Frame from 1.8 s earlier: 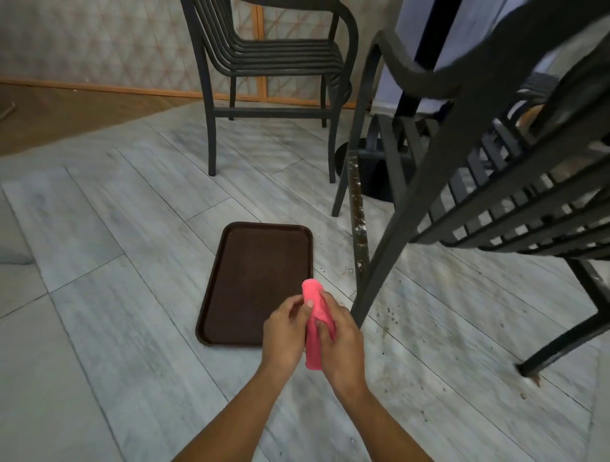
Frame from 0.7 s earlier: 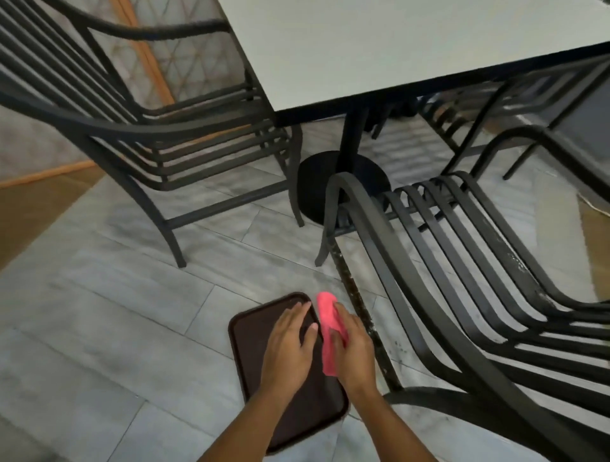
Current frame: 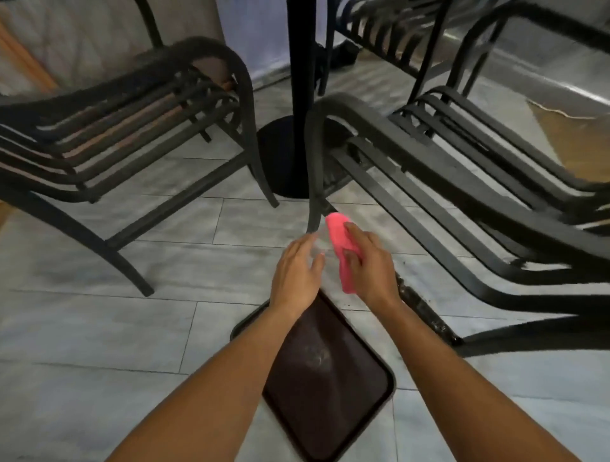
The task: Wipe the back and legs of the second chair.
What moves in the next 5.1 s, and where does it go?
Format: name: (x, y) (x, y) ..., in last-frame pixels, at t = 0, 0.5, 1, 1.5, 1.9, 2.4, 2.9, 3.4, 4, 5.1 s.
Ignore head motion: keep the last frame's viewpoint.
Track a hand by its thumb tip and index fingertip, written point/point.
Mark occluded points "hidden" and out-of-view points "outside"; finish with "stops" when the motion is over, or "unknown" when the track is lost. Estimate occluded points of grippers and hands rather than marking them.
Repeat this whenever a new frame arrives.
pink cloth: (343, 248) (350, 233) (333, 227) (334, 229) (340, 234) (351, 241) (328, 230) (334, 229) (338, 233) (343, 249)
left hand: (321, 250)/(316, 227) (322, 234)/(318, 216) (315, 220)/(312, 198) (313, 221)/(313, 198) (314, 221)/(312, 198) (313, 221)/(315, 199) (319, 220)/(326, 202) (318, 221)/(325, 203) (315, 222)/(324, 203) (325, 234)/(335, 213)
right hand: (350, 248)/(348, 220) (354, 224)/(349, 202) (325, 209)/(320, 200) (331, 213)/(328, 212) (338, 218)/(332, 219) (352, 225)/(340, 219) (328, 219)/(326, 209) (336, 224)/(336, 211) (342, 233)/(340, 217) (344, 236)/(343, 225)

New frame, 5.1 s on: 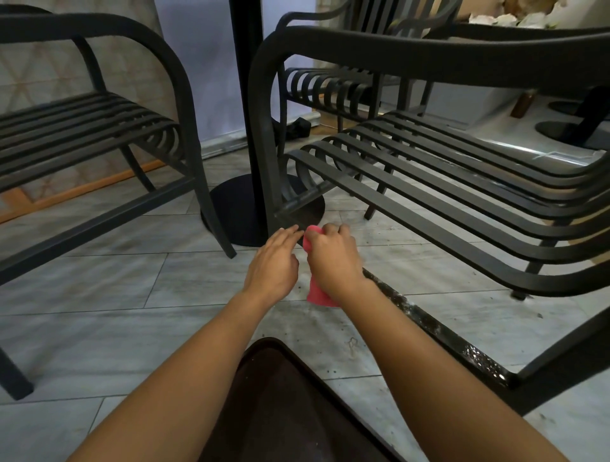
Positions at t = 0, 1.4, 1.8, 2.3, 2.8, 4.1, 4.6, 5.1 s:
pink cloth: (315, 267) (337, 277) (362, 284) (340, 277) (352, 282) (374, 307) (371, 295) (384, 305)
left hand: (288, 251)/(299, 222) (299, 256)/(300, 223) (318, 252)/(322, 225) (318, 258)/(322, 233) (319, 257)/(323, 234) (353, 275)/(352, 251) (356, 276)/(352, 256) (356, 274)/(352, 256)
right hand: (314, 246)/(312, 234) (342, 269)/(335, 251) (366, 270)/(357, 257) (341, 288)/(337, 250) (350, 294)/(348, 256) (373, 314)/(367, 273) (372, 334)/(371, 285) (382, 355)/(383, 296)

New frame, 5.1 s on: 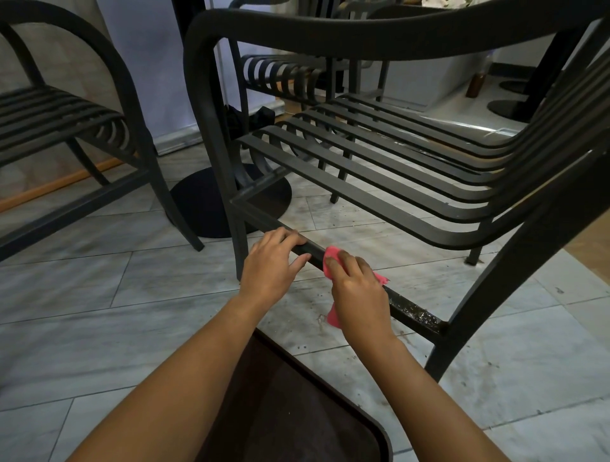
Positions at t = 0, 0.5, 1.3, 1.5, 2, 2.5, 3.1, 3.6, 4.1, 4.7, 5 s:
pink cloth: (335, 276) (347, 292) (350, 290) (351, 289) (372, 304) (380, 307) (345, 288) (368, 301) (384, 312) (396, 307) (415, 315)
left hand: (308, 250)/(304, 234) (310, 258)/(303, 234) (332, 276)/(332, 256) (333, 276)/(333, 256) (335, 273)/(335, 252) (335, 275)/(337, 252) (330, 278)/(330, 250) (330, 278)/(331, 248) (332, 284)/(331, 256) (402, 321)/(398, 282) (408, 332)/(408, 282)
right hand: (336, 322)/(335, 268) (342, 320)/(339, 261) (344, 338)/(346, 275) (347, 341)/(349, 278) (373, 360)/(371, 291) (379, 344)/(374, 284) (338, 296)/(344, 265) (370, 337)/(367, 284) (378, 334)/(379, 279) (382, 337)/(393, 282) (427, 330)/(438, 314)

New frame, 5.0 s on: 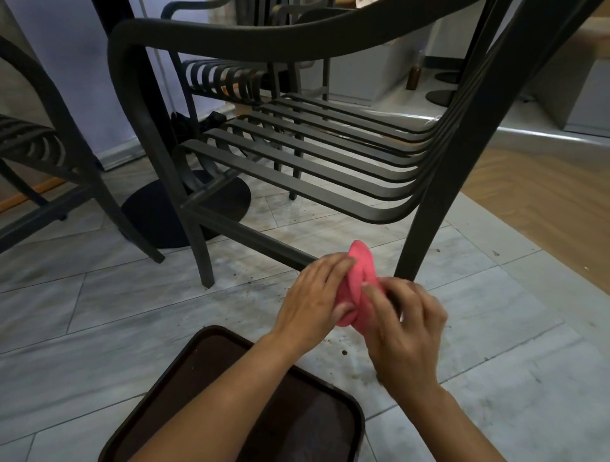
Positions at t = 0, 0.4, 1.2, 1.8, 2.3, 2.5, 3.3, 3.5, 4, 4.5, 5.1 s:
pink cloth: (358, 286) (370, 302) (374, 301) (379, 303) (384, 314) (388, 325) (360, 291) (373, 303) (380, 303) (380, 308) (392, 324)
left hand: (357, 303)/(352, 259) (371, 302)/(378, 257) (374, 309)/(377, 284) (386, 299)/(376, 282) (390, 308)/(380, 287) (397, 315)/(384, 294) (362, 281)/(358, 254) (374, 297)/(379, 270) (386, 303)/(382, 274) (394, 306)/(382, 287) (413, 313)/(385, 297)
right hand: (369, 297)/(373, 280) (396, 262)/(436, 230) (399, 265)/(419, 238) (393, 264)/(408, 241) (395, 265)/(409, 241) (395, 263)/(413, 239) (395, 263)/(409, 238) (399, 262)/(409, 237) (398, 263)/(408, 237) (397, 264)/(409, 239) (403, 271)/(413, 237)

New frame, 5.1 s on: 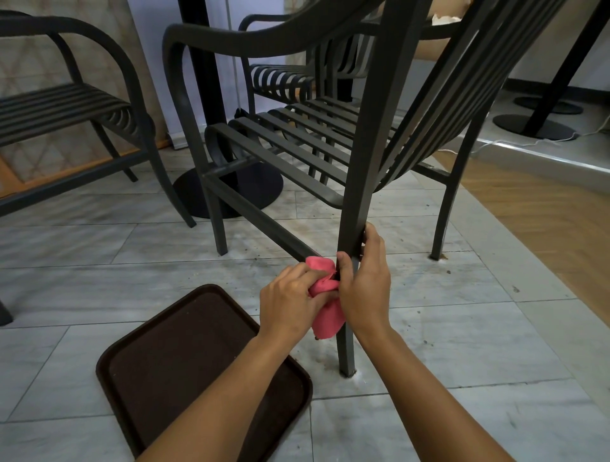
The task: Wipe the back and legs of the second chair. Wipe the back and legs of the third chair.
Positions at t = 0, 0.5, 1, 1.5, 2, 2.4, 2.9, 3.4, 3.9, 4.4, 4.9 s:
pink cloth: (325, 293) (327, 299) (337, 301) (335, 303) (372, 299) (561, 155) hidden outside outside outside outside
left hand: (341, 286)/(329, 272) (327, 277)/(317, 280) (327, 274)/(327, 303) (330, 325)/(315, 286) (380, 324)/(352, 284) outside/(521, 149) unknown
right hand: (344, 249)/(359, 221) (319, 311)/(336, 276) (313, 339)/(341, 285) (334, 339)/(341, 295) (371, 366)/(379, 288) (609, 292)/(577, 139) unknown

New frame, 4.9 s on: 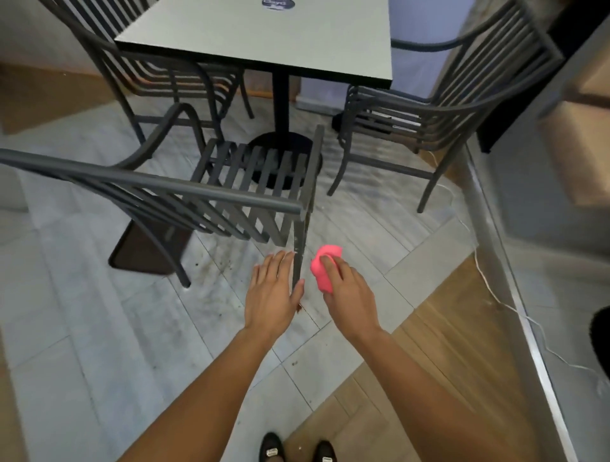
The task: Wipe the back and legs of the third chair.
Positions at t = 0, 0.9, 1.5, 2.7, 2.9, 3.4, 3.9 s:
pink cloth: (325, 266) (312, 248) (300, 229) (307, 250) (296, 231) (294, 235) (294, 241)
left hand: (300, 275)/(288, 247) (287, 255)/(280, 239) (294, 245)/(287, 235) (288, 249)/(294, 231) (289, 249)/(298, 236) (287, 249)/(295, 236) (289, 252)/(297, 241)
right hand: (326, 298)/(324, 260) (311, 253)/(315, 238) (288, 236)/(299, 220) (305, 254)/(307, 241) (295, 238)/(295, 225) (296, 241)/(292, 229) (294, 252)/(291, 239)

